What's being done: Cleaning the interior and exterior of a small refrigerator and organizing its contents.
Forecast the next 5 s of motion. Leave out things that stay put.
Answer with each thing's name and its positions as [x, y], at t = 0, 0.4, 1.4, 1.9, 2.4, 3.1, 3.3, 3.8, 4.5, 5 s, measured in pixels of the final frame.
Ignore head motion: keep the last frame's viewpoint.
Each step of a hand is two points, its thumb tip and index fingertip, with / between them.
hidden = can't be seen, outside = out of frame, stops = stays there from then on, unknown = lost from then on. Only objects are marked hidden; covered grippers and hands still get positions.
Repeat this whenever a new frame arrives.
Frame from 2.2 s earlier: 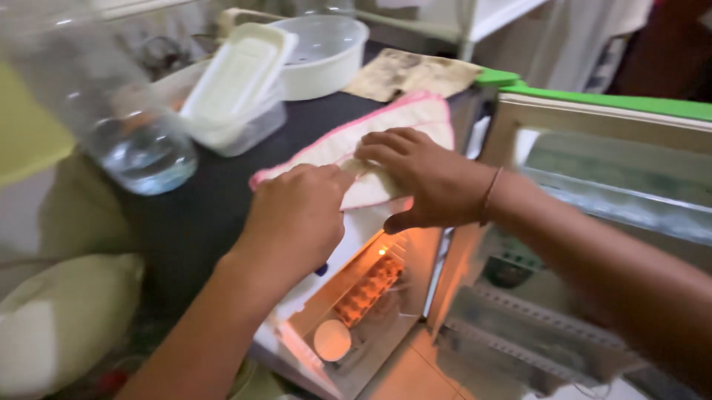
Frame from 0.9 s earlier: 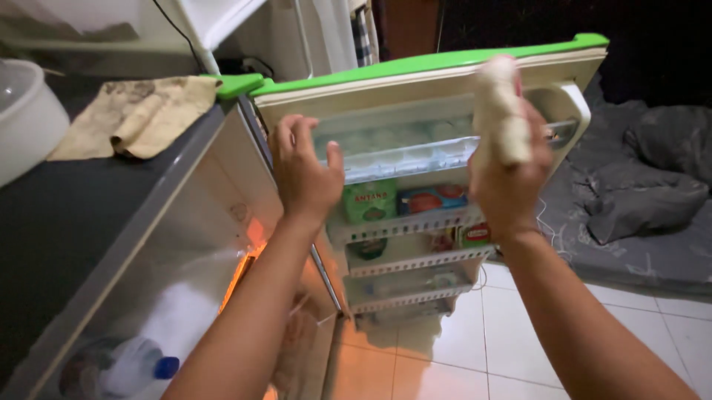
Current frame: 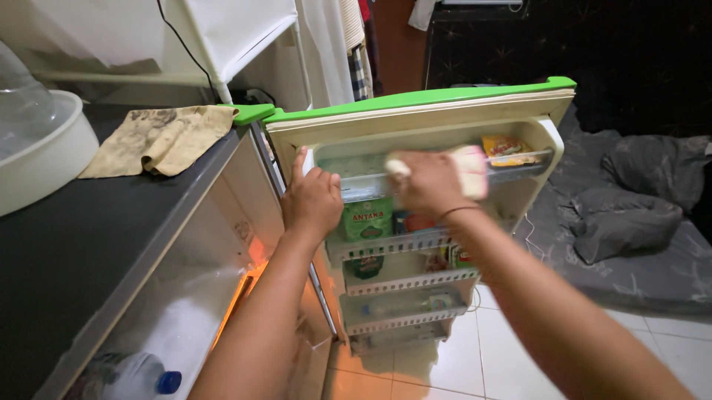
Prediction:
white cloth with pink trim: [451, 172] [429, 129] [455, 119] [497, 123] [461, 123] [496, 124] [435, 123] [509, 124] [508, 130] [585, 128]
left hand: [336, 176]/[329, 184] [334, 178]/[328, 186] [369, 148]/[334, 124] [361, 134]/[334, 126] [363, 134]/[337, 126] [360, 133]/[332, 123] [360, 135]/[331, 125] [356, 134]/[328, 124] [359, 140]/[328, 124] [505, 149]/[466, 125]
right hand: [390, 177]/[388, 167] [441, 116]/[436, 107] [413, 128]/[415, 116] [440, 119]/[450, 108] [412, 127]/[418, 114] [445, 122]/[454, 109] [383, 131]/[393, 109] [462, 119]/[469, 121] [450, 127]/[459, 117] [529, 121]/[540, 115]

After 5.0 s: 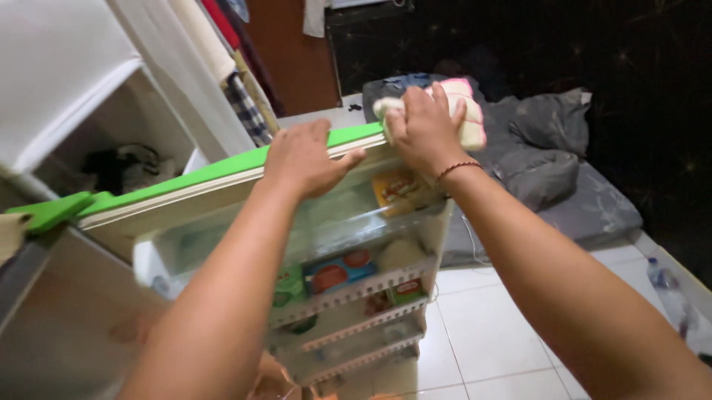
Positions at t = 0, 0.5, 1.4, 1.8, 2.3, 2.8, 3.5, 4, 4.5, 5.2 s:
white cloth with pink trim: [447, 111] [462, 122] [445, 208] [440, 216] [437, 217] [443, 159] [446, 164] [435, 231] [441, 113] [463, 71]
left hand: [364, 151]/[324, 130] [448, 104]/[406, 85] unknown
right hand: [392, 113]/[404, 104] [474, 130]/[463, 135] [452, 212]/[440, 203] [444, 217]/[433, 217] [444, 219]/[436, 209] [454, 167]/[440, 153] [458, 169]/[445, 154] [440, 232]/[428, 229] [447, 131]/[439, 113] [476, 83]/[458, 76]

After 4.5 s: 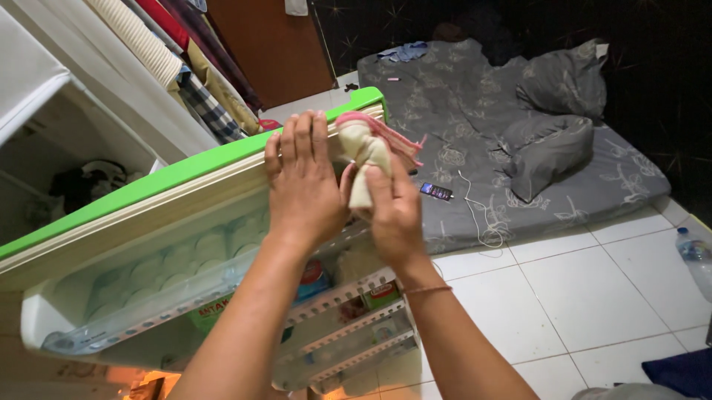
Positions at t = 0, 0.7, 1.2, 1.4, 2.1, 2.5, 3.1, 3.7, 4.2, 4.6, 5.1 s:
white cloth with pink trim: [369, 150] [385, 104] [404, 138] [391, 115] [360, 131] [164, 188] [260, 155] [166, 191] [304, 160] [95, 221] [179, 180]
left hand: [356, 167]/[315, 114] [359, 173]/[320, 121] [362, 177]/[323, 125] [363, 177]/[324, 126] [284, 187]/[259, 155] [100, 249]/[84, 218] outside [7, 286]/outside [10, 288]/outside outside outside
right hand: [375, 172]/[369, 148] [400, 117]/[381, 109] [394, 155]/[391, 144] [381, 137]/[383, 117] [305, 165]/[303, 131] [129, 238]/[121, 202] [191, 181]/[207, 149] [141, 241]/[123, 196] [259, 197]/[261, 161] [23, 271]/[44, 227] [154, 213]/[160, 181]

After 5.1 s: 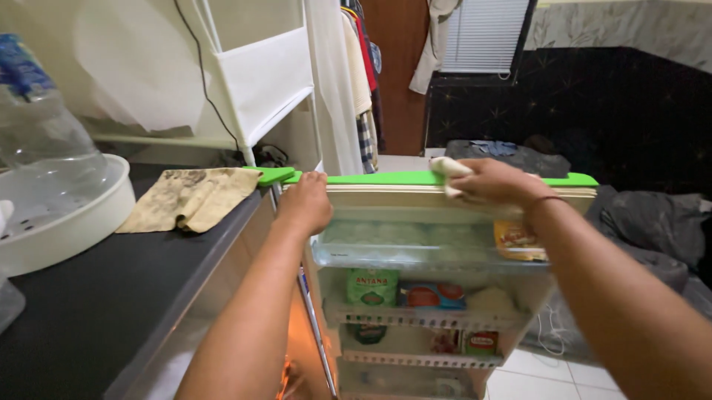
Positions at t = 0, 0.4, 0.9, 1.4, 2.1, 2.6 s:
white cloth with pink trim: [467, 174] [434, 183] [528, 178] [406, 185] [243, 270] [275, 270]
left hand: [320, 196]/[321, 178] [326, 205]/[319, 175] [321, 206]/[315, 173] [327, 198]/[318, 177] [251, 276]/[244, 272] [276, 280]/[288, 268]
right hand: [449, 189]/[444, 173] [402, 199]/[407, 173] [483, 183]/[488, 167] [373, 203]/[377, 175] [355, 185]/[362, 177] [355, 193]/[360, 183]

